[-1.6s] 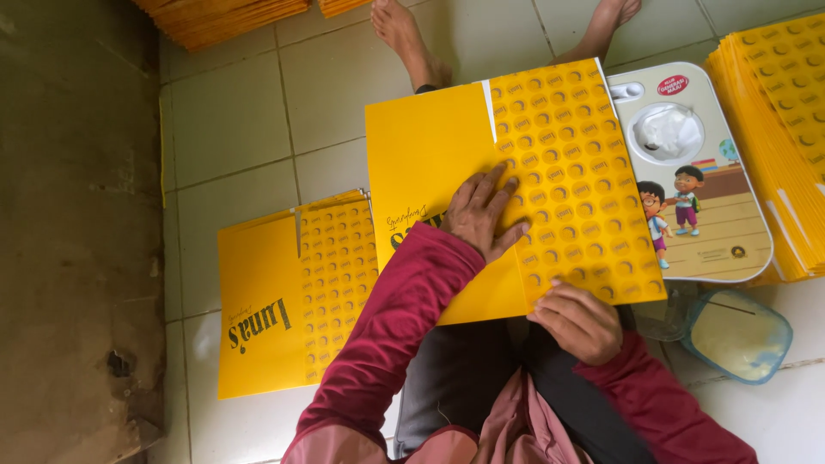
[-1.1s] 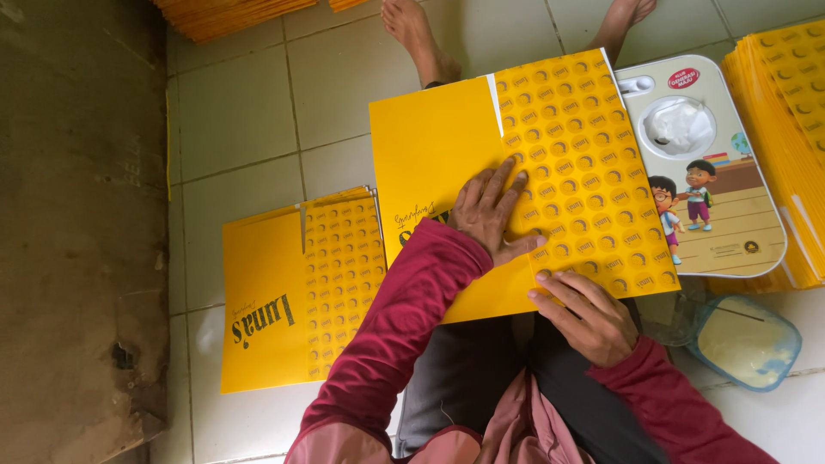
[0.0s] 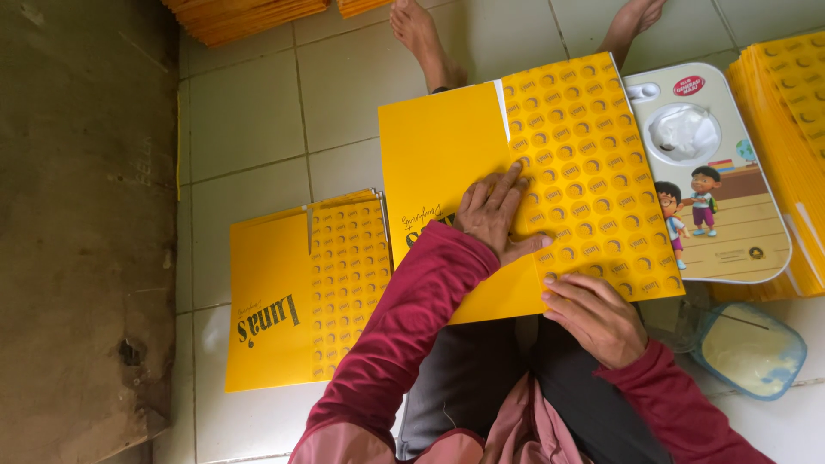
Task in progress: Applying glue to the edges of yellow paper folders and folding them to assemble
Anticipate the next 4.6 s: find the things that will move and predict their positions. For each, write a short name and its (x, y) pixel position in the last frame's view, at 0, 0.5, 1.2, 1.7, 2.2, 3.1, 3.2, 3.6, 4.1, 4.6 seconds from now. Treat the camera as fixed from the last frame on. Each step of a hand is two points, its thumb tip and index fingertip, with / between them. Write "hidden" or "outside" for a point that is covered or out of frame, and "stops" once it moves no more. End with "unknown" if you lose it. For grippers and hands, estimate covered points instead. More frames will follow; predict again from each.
yellow Luna's paper folder: (521, 192) (518, 197) (507, 190) (505, 188) (505, 186) (506, 188) (511, 193) (509, 210) stops
left hand: (549, 244)/(524, 182) (546, 252)/(527, 182) (519, 308)/(519, 301) (516, 303)/(521, 301) (519, 302)/(521, 300) (530, 191)/(511, 156) (535, 202)/(515, 162) (537, 215)/(518, 175) (538, 213)/(516, 175) (535, 214)/(509, 164)
right hand: (545, 311)/(540, 295) (599, 308)/(600, 291) (552, 304)/(551, 300) (538, 300)/(539, 298) (539, 299)/(538, 297) (542, 304)/(530, 276) (563, 225)/(553, 189) (587, 89)/(586, 70) (594, 72)/(595, 62) (585, 88)/(594, 72)

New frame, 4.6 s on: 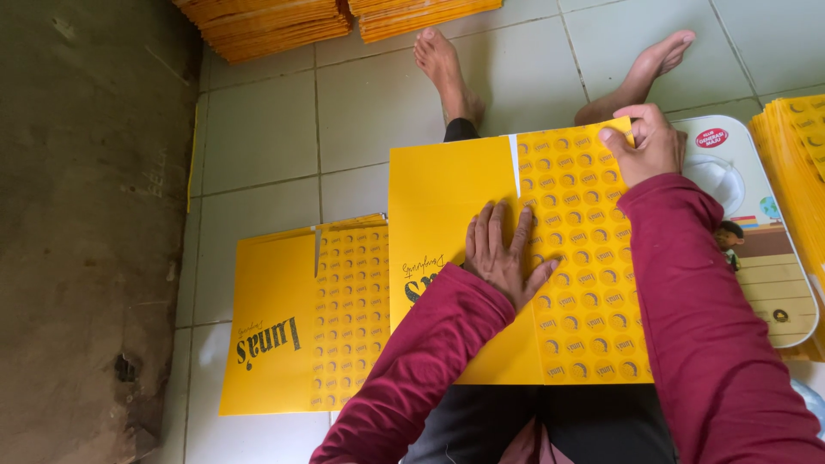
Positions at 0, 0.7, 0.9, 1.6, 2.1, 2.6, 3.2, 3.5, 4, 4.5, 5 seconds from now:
yellow Luna's paper folder: (525, 249) (528, 248) (527, 248) (527, 249) (526, 246) (524, 248) (521, 222) stops
left hand: (554, 262)/(528, 208) (555, 262)/(528, 208) (552, 258)/(528, 206) (537, 250)/(532, 199) (537, 251)/(532, 200) (535, 248)/(530, 199) (534, 215)/(522, 171) stops
right hand: (608, 133)/(618, 119) (611, 132)/(621, 119) (610, 133)/(623, 118) (611, 133)/(626, 111) (552, 369)/(552, 305) (527, 380)/(546, 323) (548, 345)/(556, 309) (550, 345)/(556, 315) (546, 344)/(554, 334) (559, 341)/(556, 336) (545, 351)/(545, 335)

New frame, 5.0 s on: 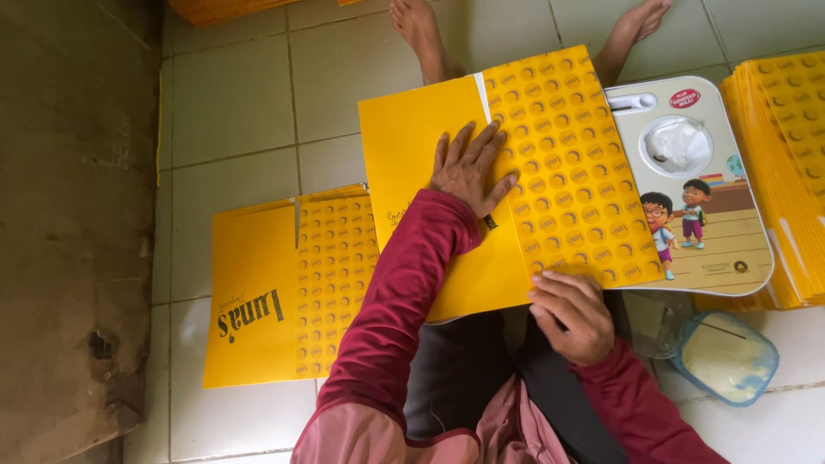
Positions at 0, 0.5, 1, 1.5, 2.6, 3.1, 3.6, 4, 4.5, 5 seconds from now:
small white cloth: (674, 143) (674, 143) (681, 141) (559, 272) (530, 244) (542, 269) (622, 76) (590, 76) stops
right hand: (525, 306)/(525, 290) (526, 300)/(516, 285) (671, 161)/(688, 125) (570, 290)/(551, 279) (537, 268)/(523, 256) (546, 300)/(538, 274) (603, 66)/(600, 53) (576, 71)/(578, 56) (577, 74)/(581, 58) (573, 65)/(588, 67)

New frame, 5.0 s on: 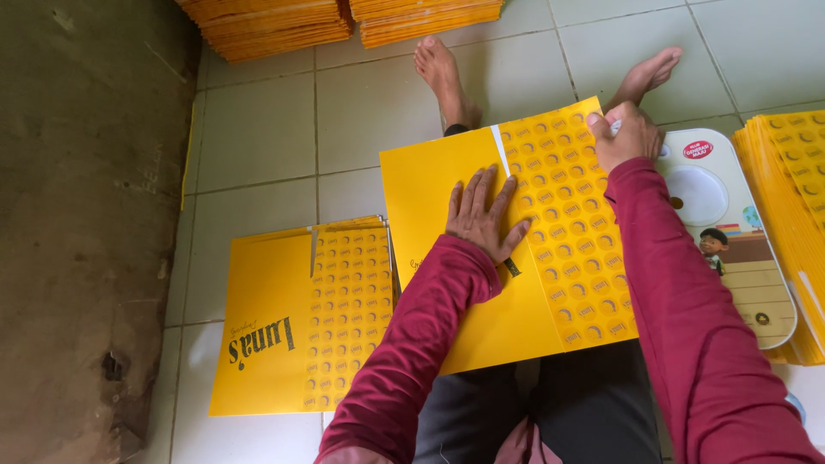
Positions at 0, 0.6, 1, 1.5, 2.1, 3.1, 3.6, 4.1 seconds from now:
small white cloth: (615, 128) (614, 129) (614, 128) (614, 128) (615, 127) (564, 315) (531, 199) (550, 267)
left hand: (526, 225)/(512, 180) (525, 224)/(513, 180) (527, 225)/(513, 179) (526, 226)/(514, 179) (527, 224)/(515, 179) (524, 208)/(520, 184) (504, 204)/(523, 184) (503, 206)/(523, 181)
right hand: (593, 116)/(608, 119) (594, 117)/(608, 120) (592, 117)/(608, 119) (593, 117)/(607, 120) (595, 117)/(608, 120) (571, 338)/(542, 322) (536, 222)/(522, 205) (557, 292)/(543, 268)

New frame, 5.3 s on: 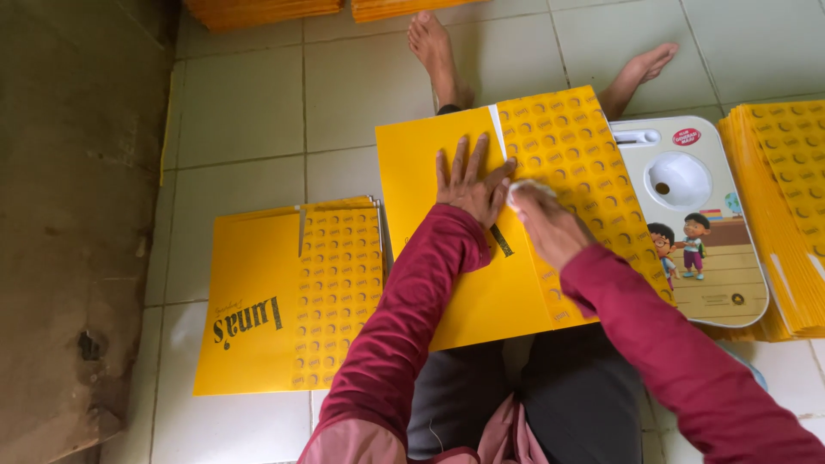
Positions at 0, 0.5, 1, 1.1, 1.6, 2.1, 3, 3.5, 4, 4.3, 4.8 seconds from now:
small white cloth: (527, 191) (556, 297) (528, 196) (529, 174) (563, 309) (529, 183) (551, 289) (521, 172) (535, 251) (528, 170) (555, 298)
right hand: (525, 219)/(514, 200) (552, 327)/(539, 296) (526, 230)/(502, 208) (512, 213)/(498, 187) (570, 335)/(545, 319) (521, 216)/(501, 196) (553, 318)/(531, 295) (520, 199)/(496, 183) (542, 279)/(521, 251) (512, 203)/(501, 188) (558, 323)/(536, 308)

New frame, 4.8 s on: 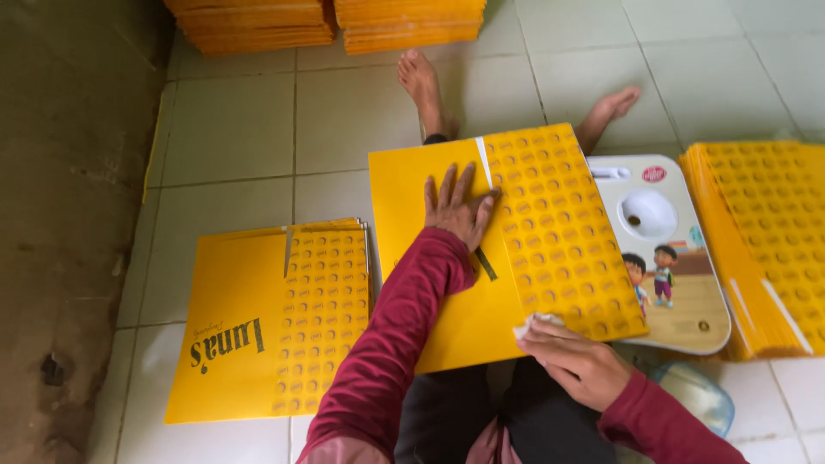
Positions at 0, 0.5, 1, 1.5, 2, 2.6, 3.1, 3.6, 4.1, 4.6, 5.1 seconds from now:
small white cloth: (536, 324) (519, 254) (518, 197) (537, 241) (511, 225) (525, 281) (522, 277) (515, 200) (526, 303) (525, 293) (502, 219)
right hand: (540, 348)/(519, 332) (514, 284)/(493, 263) (492, 238)/(492, 212) (526, 278)/(519, 252) (498, 257)/(483, 234) (526, 310)/(508, 287) (517, 325)/(499, 288) (501, 241)/(488, 218) (528, 324)/(513, 304) (514, 321)/(499, 299) (506, 239)/(492, 227)

